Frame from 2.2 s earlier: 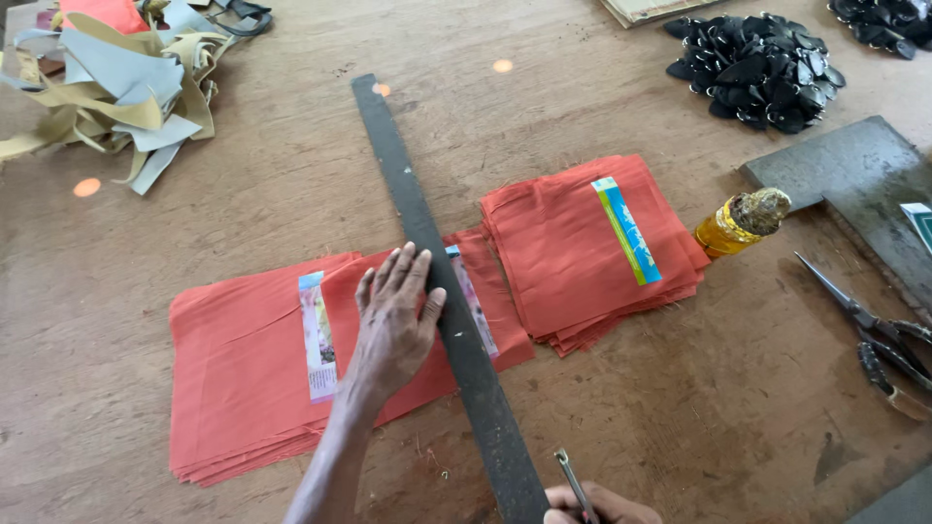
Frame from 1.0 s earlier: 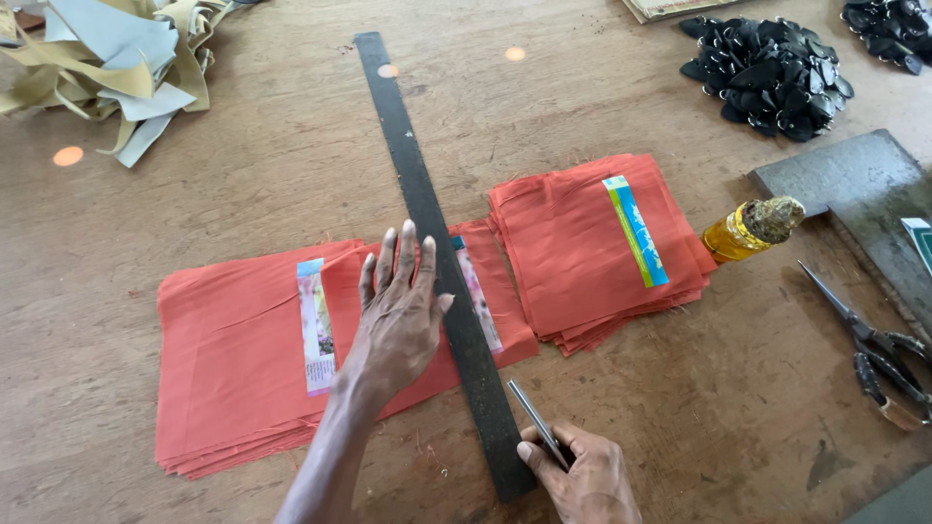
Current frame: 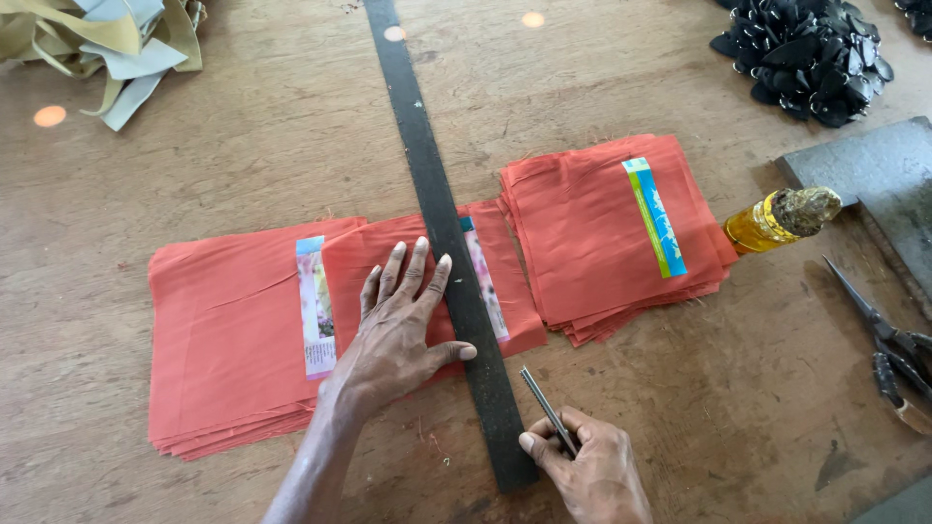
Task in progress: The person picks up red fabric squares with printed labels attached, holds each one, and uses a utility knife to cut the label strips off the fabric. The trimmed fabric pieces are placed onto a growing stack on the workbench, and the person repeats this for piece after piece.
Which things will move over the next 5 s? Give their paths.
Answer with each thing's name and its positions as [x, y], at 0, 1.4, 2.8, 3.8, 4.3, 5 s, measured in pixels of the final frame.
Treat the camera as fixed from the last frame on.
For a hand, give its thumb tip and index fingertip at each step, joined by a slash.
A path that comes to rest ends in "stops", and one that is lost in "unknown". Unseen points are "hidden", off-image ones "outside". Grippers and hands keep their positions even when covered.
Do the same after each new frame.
long dark metal ruler: [441, 226] [428, 220] [419, 217] [428, 222] [420, 218] [416, 213]
silver utility knife: [549, 413] [633, 329] [515, 210] [538, 314] [549, 311] [509, 229]
left hand: [475, 356]/[446, 255] [474, 348]/[447, 242] [469, 345]/[440, 241] [472, 320]/[450, 240] [464, 343]/[439, 244] [468, 341]/[440, 241]
right hand: [523, 435]/[539, 441] [581, 322]/[580, 304] [461, 216]/[468, 214] [483, 310]/[490, 313] [495, 301]/[499, 302] [459, 224]/[462, 222]

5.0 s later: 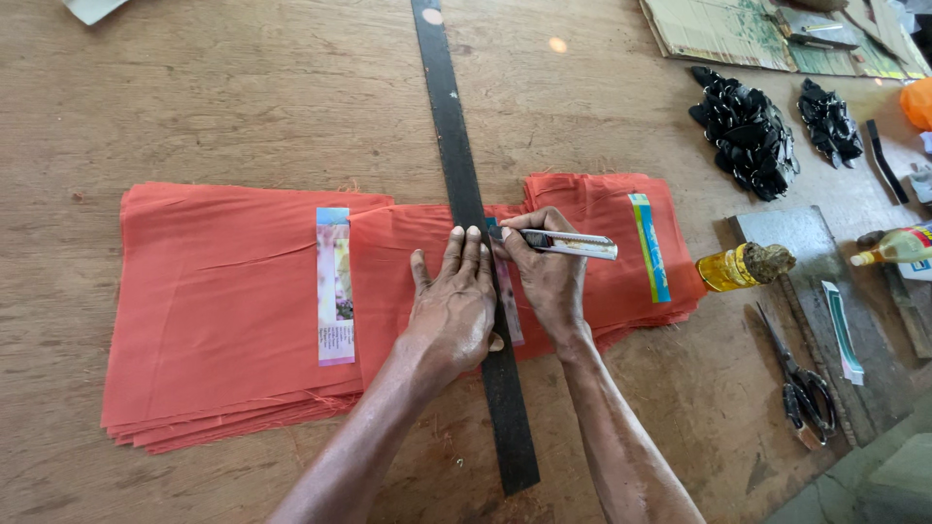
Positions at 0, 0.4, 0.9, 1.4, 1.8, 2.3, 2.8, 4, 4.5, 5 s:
long dark metal ruler: [466, 208] [466, 209] [465, 208] [467, 215] [495, 229] [497, 238] [508, 219] stops
silver utility knife: [556, 242] [557, 256] [606, 380] [519, 449] [622, 446] [602, 436] [589, 447] [590, 423] [584, 423] [594, 437]
red fabric square with teal-tipped pink label: [450, 288] [448, 291] [448, 299] [462, 301] [457, 315] [474, 431] [487, 465] [463, 435] stops
left hand: [493, 344]/[480, 240] [492, 345]/[483, 243] [496, 349]/[480, 245] [468, 382]/[464, 308] [457, 378]/[459, 368] [502, 378]/[492, 338] [525, 452]/[503, 411] [481, 369]/[482, 373] [476, 364]/[478, 363] [476, 362]/[476, 357]
right hand: [506, 228]/[509, 226] [508, 246]/[514, 249] [555, 356]/[557, 360] [509, 468]/[546, 438] [599, 426]/[592, 441] [590, 446]/[603, 456] [553, 449]/[570, 421] [547, 401]/[546, 388] [543, 402]/[536, 387] [551, 414]/[550, 402]

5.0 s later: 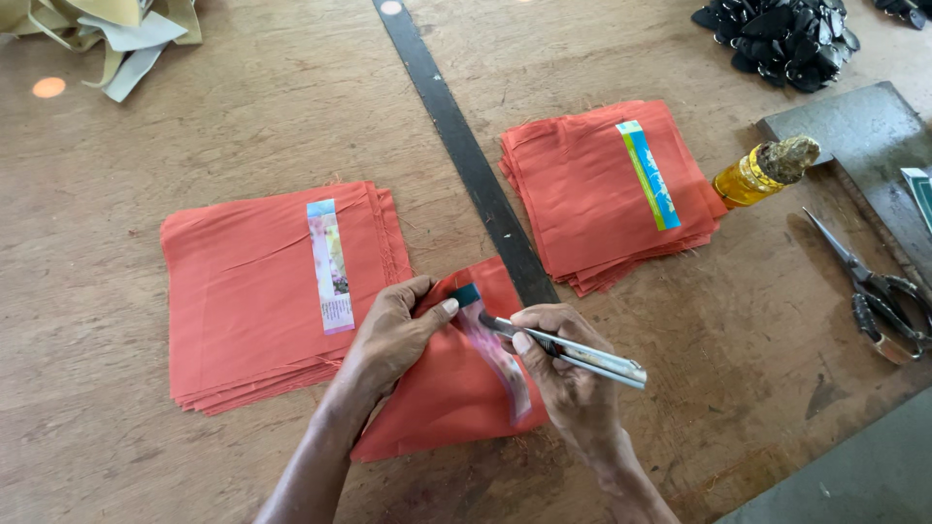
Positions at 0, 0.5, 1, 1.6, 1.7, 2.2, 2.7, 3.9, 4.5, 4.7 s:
silver utility knife: [565, 349] [554, 338] [544, 336] [534, 337] [532, 340] [530, 341] [550, 362] [717, 347] [729, 375] [707, 390]
red fabric square with teal-tipped pink label: [454, 368] [458, 374] [451, 373] [451, 372] [453, 373] [434, 358] [423, 326] [539, 283] [620, 190] [612, 185]
left hand: [456, 303]/[462, 300] [457, 310]/[443, 303] [439, 306]/[431, 279] [455, 300]/[439, 283] [456, 299]/[445, 291] [446, 276]/[438, 273] [436, 236]/[420, 225] [583, 246]/[636, 219] [627, 132]/[685, 102] [649, 123]/[681, 47]
right hand: [519, 334]/[519, 323] [508, 332]/[509, 318] [498, 327]/[499, 313] [491, 326]/[495, 313] [488, 328]/[493, 314] [479, 327]/[484, 317] [495, 347]/[498, 336] [665, 347]/[668, 351] [674, 361]/[674, 364] [656, 369]/[659, 371]

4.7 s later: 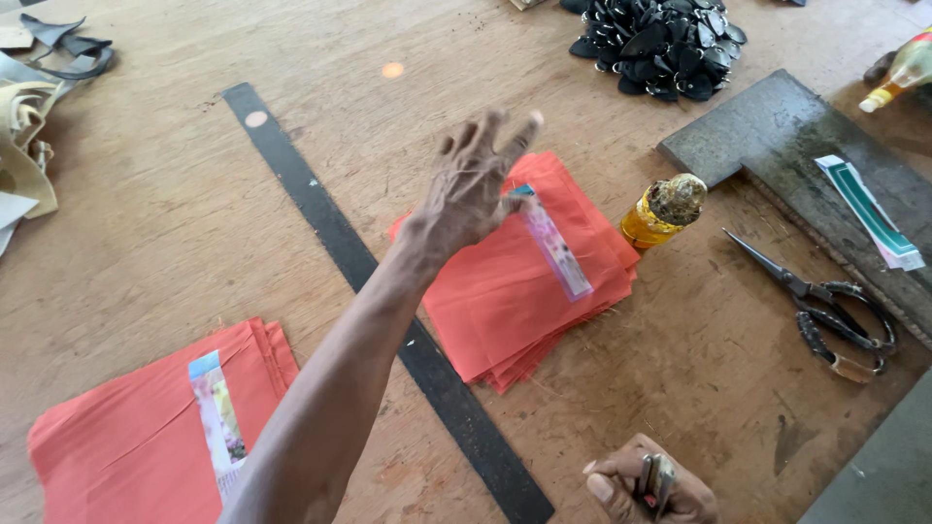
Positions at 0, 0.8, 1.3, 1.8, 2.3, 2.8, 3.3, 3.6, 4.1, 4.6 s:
long dark metal ruler: [371, 288] [374, 296] [369, 300] [378, 286] [374, 295] [361, 303] [346, 366] [331, 368] [319, 338] [317, 325]
silver utility knife: [654, 488] [528, 478] [562, 491] [623, 500] [605, 509] [580, 522] outside outside outside [488, 516]
red fabric square with light-blue-tipped label: [160, 444] [185, 462] [175, 437] [286, 412] [337, 396] [337, 403] stops
left hand: [524, 202]/[531, 122] [248, 500]/[221, 476] [113, 487]/[128, 479] [325, 461]/[319, 438] [331, 465]/[336, 421] [318, 471]/[288, 395] [287, 433]/[251, 372] [314, 405]/[292, 353] [326, 417]/[297, 368] [339, 424]/[316, 366]
right hand: [596, 471]/[601, 471] [497, 523]/[540, 478] [522, 522]/[526, 476] [594, 497]/[563, 467] [578, 510]/[551, 479] outside/[525, 498] outside outside outside outside

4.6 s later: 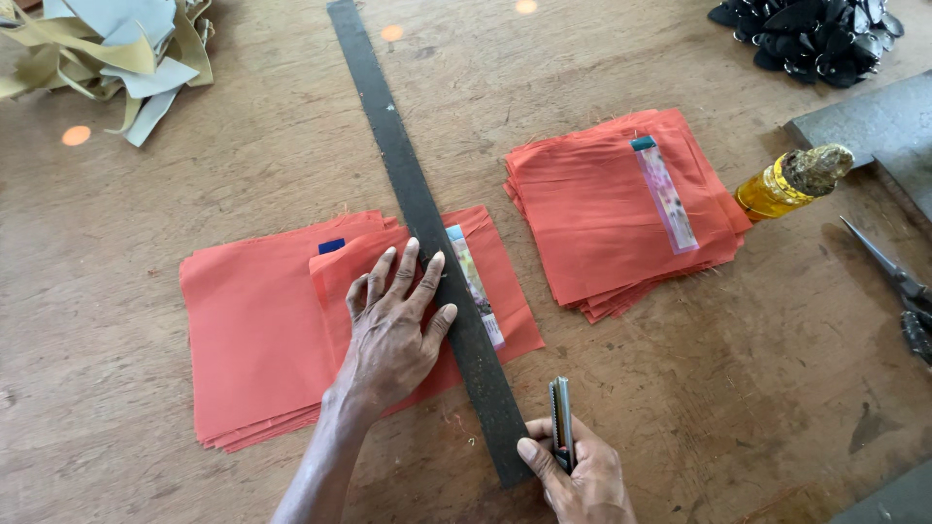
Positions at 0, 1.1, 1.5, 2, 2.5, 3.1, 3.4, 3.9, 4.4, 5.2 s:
silver utility knife: [561, 426] [558, 420] [556, 419] [552, 423] [650, 430] [552, 262] [512, 242] [507, 240] [498, 222] [529, 318]
left hand: [452, 310]/[437, 256] [474, 353]/[438, 256] [474, 361]/[438, 254] [472, 361]/[437, 254] [469, 361]/[436, 251] [467, 350]/[436, 249] [466, 352]/[433, 251] [467, 351]/[436, 249] [466, 350]/[435, 253] [461, 336]/[436, 255]
right hand: [523, 443]/[524, 435] [523, 439]/[536, 434] [523, 440]/[536, 434] [518, 441]/[534, 438] [647, 401]/[589, 404] [503, 252]/[503, 244] [466, 237]/[464, 231] [458, 236]/[461, 228] [449, 233]/[460, 233] [471, 315]/[480, 315]

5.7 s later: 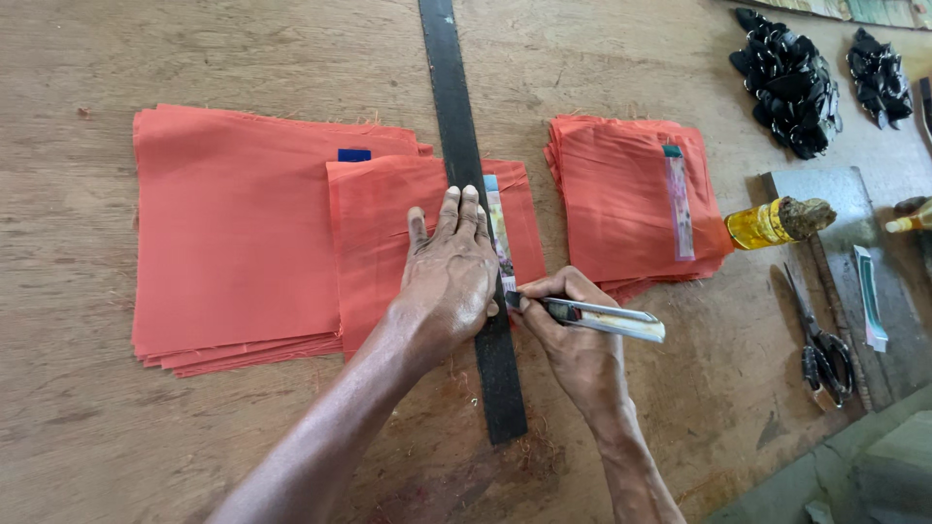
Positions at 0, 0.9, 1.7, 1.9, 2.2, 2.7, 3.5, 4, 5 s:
long dark metal ruler: [465, 172] [461, 172] [508, 168] [528, 174] stops
silver utility knife: [587, 314] [537, 393] [626, 379] [676, 393] [629, 359] [638, 388] [573, 370] [571, 379] [570, 390]
red fabric square with light-blue-tipped label: [434, 252] [451, 261] [464, 329] [519, 360] [510, 424] [466, 427] [465, 422] [467, 427] [450, 421]
left hand: [481, 299]/[476, 202] [461, 367]/[460, 295] [496, 274]/[481, 249] [540, 341]/[525, 301] [556, 380]/[545, 330] [491, 349]/[492, 311] [487, 328]/[476, 305] [481, 322]/[477, 319] [479, 317]/[472, 310]
right hand: [524, 300]/[528, 297] [513, 405]/[532, 404] [605, 386]/[610, 375] [627, 391]/[633, 345] [586, 369]/[594, 354] [604, 372]/[588, 355] [528, 358]/[531, 341] [524, 366]/[527, 347] [521, 368]/[528, 347]

